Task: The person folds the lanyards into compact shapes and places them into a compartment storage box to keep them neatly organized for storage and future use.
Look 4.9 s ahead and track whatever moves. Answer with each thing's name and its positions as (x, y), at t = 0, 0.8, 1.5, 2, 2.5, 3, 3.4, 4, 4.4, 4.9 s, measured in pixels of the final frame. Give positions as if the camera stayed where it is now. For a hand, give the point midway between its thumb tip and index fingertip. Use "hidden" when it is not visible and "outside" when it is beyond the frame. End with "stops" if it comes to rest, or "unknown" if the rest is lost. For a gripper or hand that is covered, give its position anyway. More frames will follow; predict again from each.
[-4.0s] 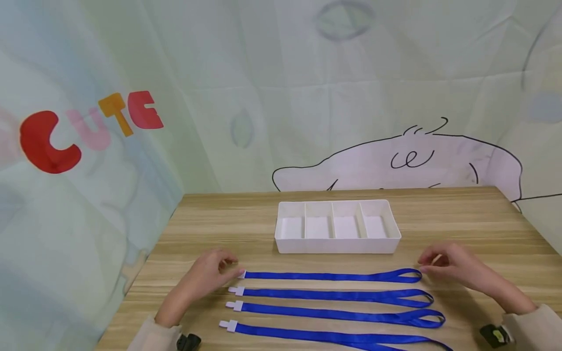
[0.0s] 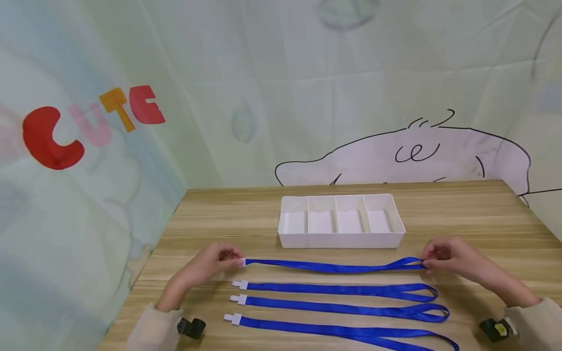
left hand: (235, 260) (234, 252) (234, 247) (236, 241) (241, 237) (250, 234) (262, 231) (282, 227) (295, 225) (306, 224)
right hand: (409, 261) (410, 262) (406, 260) (405, 260) (401, 261) (397, 255) (390, 251) (377, 242) (361, 240) (340, 236)

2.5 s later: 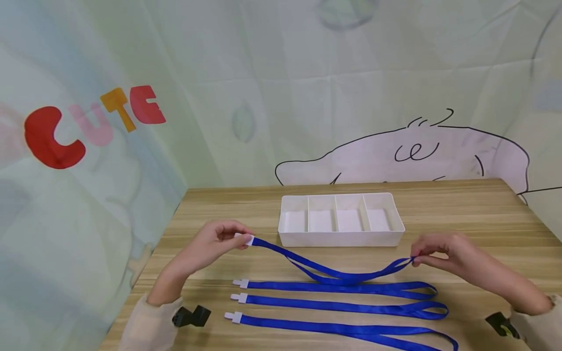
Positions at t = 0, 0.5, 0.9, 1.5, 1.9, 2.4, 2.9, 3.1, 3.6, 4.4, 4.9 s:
blue lanyard with white clip: (333, 275) (335, 272) (337, 273) (342, 267) (340, 265) (338, 261) (338, 255) (338, 251) (339, 249) (335, 252) (333, 250)
left hand: (242, 236) (251, 232) (263, 230) (282, 226) (295, 224) (306, 223) (316, 220) (319, 221) (323, 223) (318, 225) (312, 221)
right hand: (401, 259) (396, 253) (390, 249) (377, 240) (361, 238) (340, 235) (325, 230) (323, 228) (324, 227) (322, 227) (317, 229)

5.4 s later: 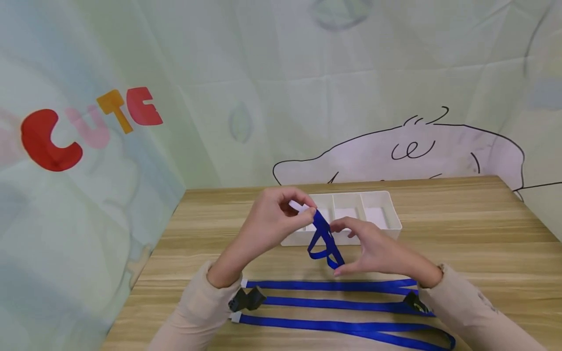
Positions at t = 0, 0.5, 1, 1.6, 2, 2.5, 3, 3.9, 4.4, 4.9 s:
blue lanyard with white clip: (326, 240) (322, 235) (321, 234) (316, 228) (315, 225) (316, 224) (317, 223) (320, 219) (321, 218) (326, 221)
left hand: (303, 212) (301, 206) (300, 205) (281, 201) (267, 205) (260, 207) (259, 207) (260, 205) (260, 205) (272, 208)
right hand: (318, 247) (317, 249) (316, 251) (328, 252) (342, 247) (350, 244) (354, 238) (358, 224) stops

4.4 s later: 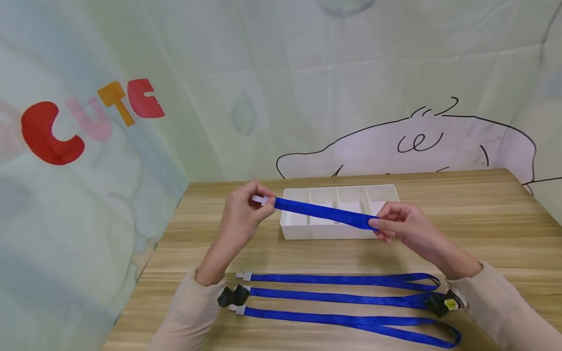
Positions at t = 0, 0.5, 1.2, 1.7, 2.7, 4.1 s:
left hand: (264, 200) (276, 203) (274, 202) (291, 204) (321, 209) (317, 206)
right hand: (362, 224) (360, 220) (367, 214) (352, 213) (325, 212) (317, 214)

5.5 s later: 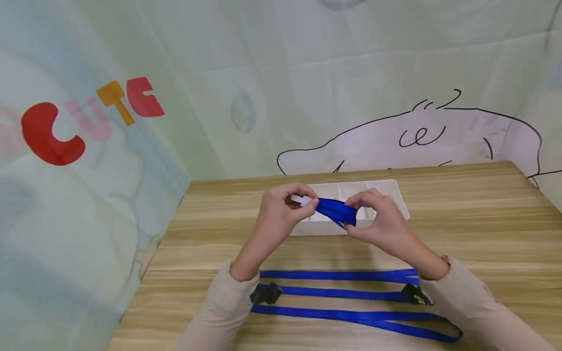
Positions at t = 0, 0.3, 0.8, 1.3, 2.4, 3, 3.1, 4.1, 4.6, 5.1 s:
right hand: (333, 217) (334, 217) (338, 216) (341, 224) (343, 222) (348, 206) (350, 205) (345, 209) stops

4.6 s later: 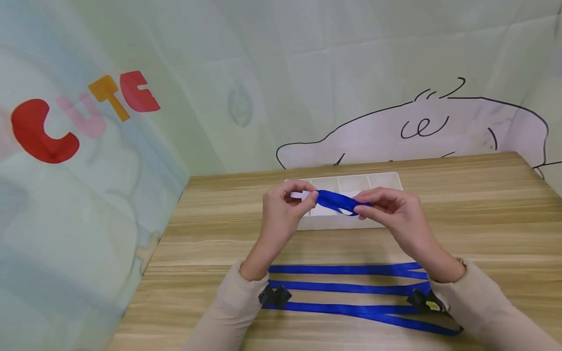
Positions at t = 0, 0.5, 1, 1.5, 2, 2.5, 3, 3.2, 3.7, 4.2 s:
blue lanyard with white clip: (336, 202) (336, 204) (340, 196) (342, 193) (341, 189) (337, 186) (335, 184) (335, 185) (336, 190) (334, 198)
left hand: (306, 192) (306, 194) (312, 191) (320, 191) (330, 193) (330, 192) (333, 196) (335, 201) (332, 200) (324, 197)
right hand: (344, 204) (345, 206) (346, 197) (342, 195) (337, 192) (332, 189) (331, 188) (331, 189) (332, 196) (324, 204)

